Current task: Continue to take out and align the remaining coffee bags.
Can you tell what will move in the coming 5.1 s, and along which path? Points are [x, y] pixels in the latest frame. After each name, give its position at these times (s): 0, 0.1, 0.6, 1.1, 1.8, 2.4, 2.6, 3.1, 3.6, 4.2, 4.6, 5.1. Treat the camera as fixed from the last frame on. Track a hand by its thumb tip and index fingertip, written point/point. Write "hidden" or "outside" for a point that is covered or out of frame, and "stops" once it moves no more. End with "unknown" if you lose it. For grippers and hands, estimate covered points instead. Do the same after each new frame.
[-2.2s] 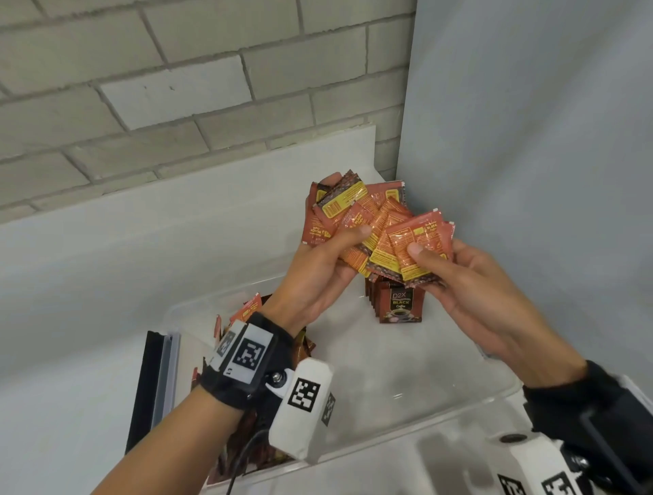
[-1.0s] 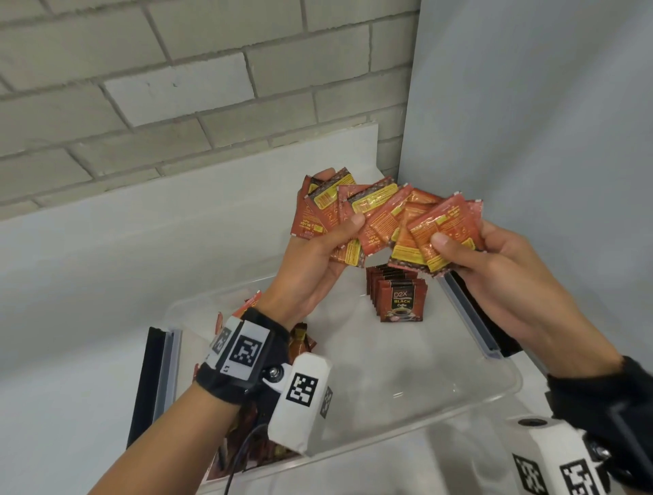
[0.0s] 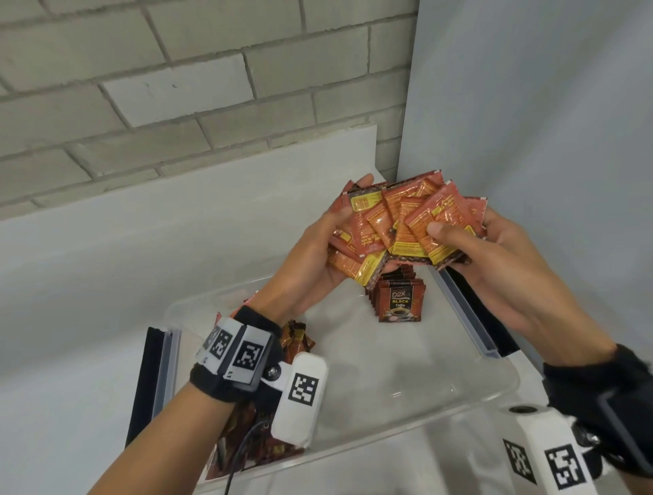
bunch of red coffee sachets: [405, 226] [408, 227] [414, 222] [402, 240] [399, 239] [418, 228] [424, 226] [424, 254] [418, 249] [412, 257] [420, 273] [414, 287]
left hand: [352, 207]/[371, 184] [362, 217]/[379, 191] [368, 234]/[373, 230] [378, 207]/[371, 227] [385, 249]/[384, 221] [425, 304]/[421, 132] [416, 297]/[470, 180] [434, 304]/[444, 195] [426, 294]/[420, 183] [442, 289]/[420, 206] [440, 325]/[447, 206] [444, 313]/[457, 234]
right hand: [429, 224]/[430, 206] [428, 224]/[428, 206] [441, 217]/[439, 195] [435, 244]/[417, 216] [416, 256]/[395, 226] [413, 243]/[408, 212] [387, 250]/[395, 199] [419, 240]/[378, 220] [392, 247]/[367, 227] [407, 206]/[380, 217] [392, 245]/[382, 223] [385, 263]/[370, 250]

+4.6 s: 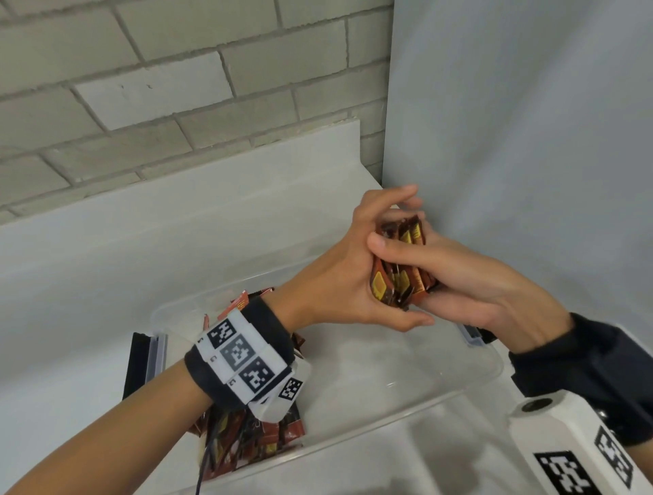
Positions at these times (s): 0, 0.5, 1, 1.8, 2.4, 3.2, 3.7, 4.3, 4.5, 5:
bunch of red coffee sachets: [401, 265] [395, 280] [399, 291] [417, 279] [436, 279] [448, 266] [458, 251] [469, 251] stops
red coffee sachet: hidden hidden hidden [399, 276] [387, 245] [397, 248] [381, 212] [388, 299] [389, 299] [401, 296]
left hand: [423, 316]/[423, 197] [427, 304]/[436, 225] [416, 303]/[419, 247] [423, 335]/[432, 202] [383, 249]/[387, 204] [360, 216]/[366, 203] [366, 217]/[376, 201] [384, 293]/[407, 298] [380, 298]/[402, 303] [406, 303]/[402, 307]
right hand: [370, 239]/[363, 217] [364, 257]/[352, 244] [362, 259]/[359, 244] [399, 276]/[372, 264] [416, 255]/[384, 250] [423, 245]/[407, 234] [438, 233]/[429, 221] [449, 232]/[445, 222] [448, 232]/[441, 222] [448, 236]/[436, 219]

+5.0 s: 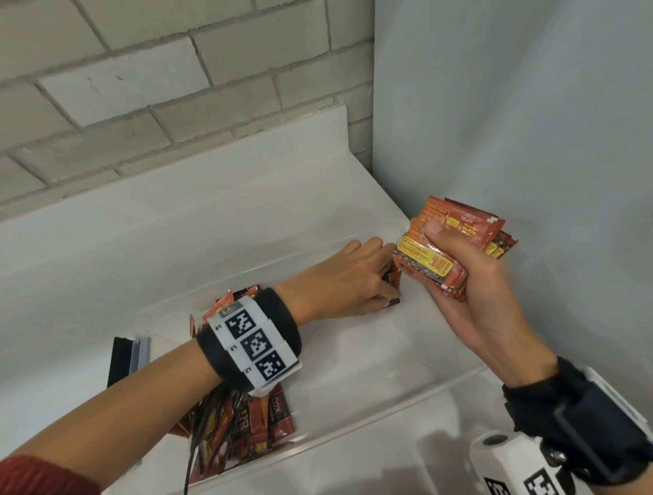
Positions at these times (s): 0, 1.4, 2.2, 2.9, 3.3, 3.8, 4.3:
bunch of red coffee sachets: [452, 245] [433, 254] [437, 254] [468, 234] [464, 236] [460, 237] [456, 238]
red coffee sachet: [390, 289] [376, 296] [376, 296] hidden hidden hidden hidden
red coffee sachet: [443, 245] [405, 247] [393, 252] [366, 270] [377, 294] [384, 296] [389, 294]
left hand: [394, 296]/[391, 299] [383, 232]/[381, 212] [357, 220]/[386, 222] [355, 275]/[374, 269] [370, 285]/[394, 285] [382, 300]/[403, 295] [399, 304]/[406, 306]
right hand: [432, 226]/[422, 208] [470, 210]/[390, 210] [412, 256]/[379, 228] [443, 217]/[446, 205] [443, 216]/[442, 208] [441, 218]/[437, 208] [455, 208]/[438, 204]

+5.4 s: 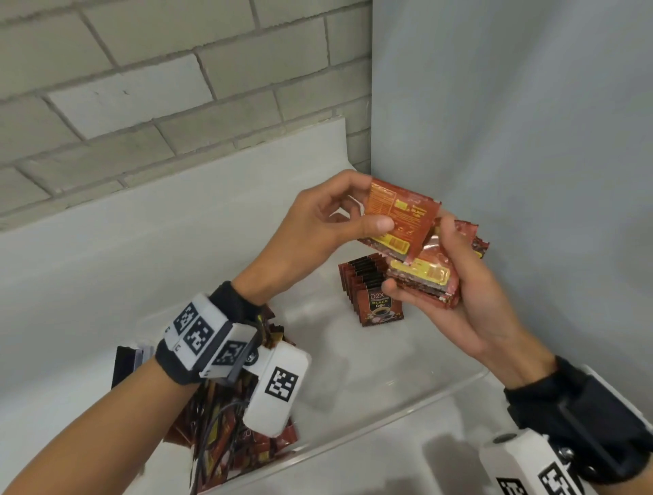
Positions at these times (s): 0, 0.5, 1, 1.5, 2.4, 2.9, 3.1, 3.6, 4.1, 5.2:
bunch of red coffee sachets: [437, 267] [445, 267] [451, 260] [470, 246] [457, 248] [451, 250] [446, 250] [444, 261] [419, 271] [467, 247]
red coffee sachet: [399, 219] [393, 254] [401, 242] [377, 296] [391, 302] [389, 308] [387, 311] [381, 309] [381, 309] hidden
red coffee sachet: hidden hidden hidden [461, 247] [448, 248] [442, 250] [436, 249] [409, 244] [394, 240] [379, 292]
red coffee sachet: hidden hidden hidden hidden hidden hidden hidden hidden [412, 274] [457, 249]
left hand: [394, 223]/[389, 200] [381, 242]/[391, 241] [400, 252]/[397, 227] [374, 294]/[397, 297] [383, 305]/[402, 309] [396, 306]/[406, 306] [399, 303]/[408, 297] [398, 229]/[401, 223] [387, 238]/[388, 225] [370, 298]/[392, 286]
right hand: [443, 216]/[406, 207] [420, 245]/[417, 221] [411, 256]/[425, 217] [455, 220]/[470, 209] [457, 227]/[450, 204] [447, 227]/[445, 210] [441, 237]/[439, 209] [416, 239]/[407, 208] [447, 222]/[389, 222] [453, 217]/[463, 199]

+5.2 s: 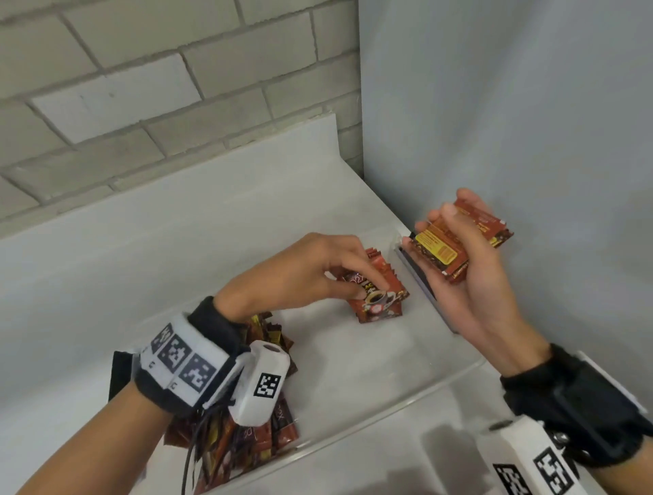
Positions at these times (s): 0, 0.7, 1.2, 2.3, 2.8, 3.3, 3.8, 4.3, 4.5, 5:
bunch of red coffee sachets: [459, 238] [450, 242] [446, 243] [422, 267] [439, 248] [470, 239] [460, 240] [456, 242] [455, 242] [445, 246]
red coffee sachet: [373, 287] [381, 302] [386, 306] [386, 308] [386, 308] [386, 308] hidden hidden hidden hidden
red coffee sachet: [450, 240] [442, 243] [443, 237] [382, 256] [396, 254] [394, 282] [382, 308] [389, 311] stops
red coffee sachet: hidden hidden hidden hidden [440, 243] [470, 239] [460, 240] [456, 242] [455, 242] [435, 248]
left hand: [366, 293]/[387, 280] [381, 304]/[398, 305] [394, 304]/[405, 309] [376, 250]/[378, 240] [359, 206]/[368, 189] [384, 285]/[400, 269] [372, 313]/[394, 311] [388, 318]/[398, 316] [392, 321]/[403, 316] [381, 286]/[406, 288]
right hand: [444, 208]/[454, 190] [441, 213]/[441, 196] [443, 210]/[435, 194] [406, 220]/[365, 228] [401, 240]/[398, 208] [447, 208]/[461, 189] [441, 210]/[444, 190] [441, 212]/[442, 193] [443, 212]/[442, 191] [422, 230]/[427, 196]

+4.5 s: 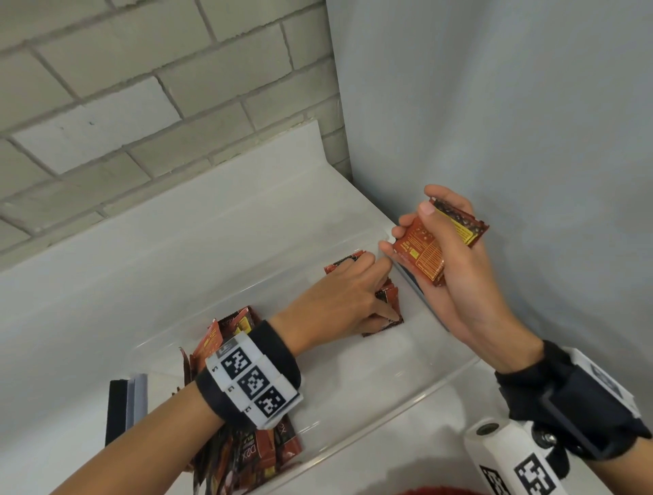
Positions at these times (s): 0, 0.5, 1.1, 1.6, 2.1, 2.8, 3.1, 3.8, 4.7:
bunch of red coffee sachets: [439, 239] [430, 244] [429, 255] [428, 252] [430, 249] [441, 240] [439, 241] [427, 245] [409, 269]
red coffee sachet: [439, 239] [420, 247] [391, 234] [377, 249] [377, 257] [378, 311] [383, 317] [387, 321] [379, 321]
red coffee sachet: hidden hidden hidden hidden hidden [437, 241] [435, 242] [416, 245] [391, 233]
left hand: [388, 324]/[399, 318] [372, 290]/[398, 289] [380, 245]/[380, 222] [371, 263]/[384, 237] [369, 264]/[357, 224] [374, 313]/[398, 300] [376, 319]/[404, 314] [392, 321]/[402, 313] [372, 234]/[363, 214]
right hand: [422, 210]/[421, 189] [405, 230]/[407, 195] [402, 223]/[391, 202] [394, 230]/[384, 210] [383, 244]/[384, 205] [416, 213]/[420, 188] [419, 214]/[418, 191] [405, 233]/[401, 195] [455, 198]/[373, 209]

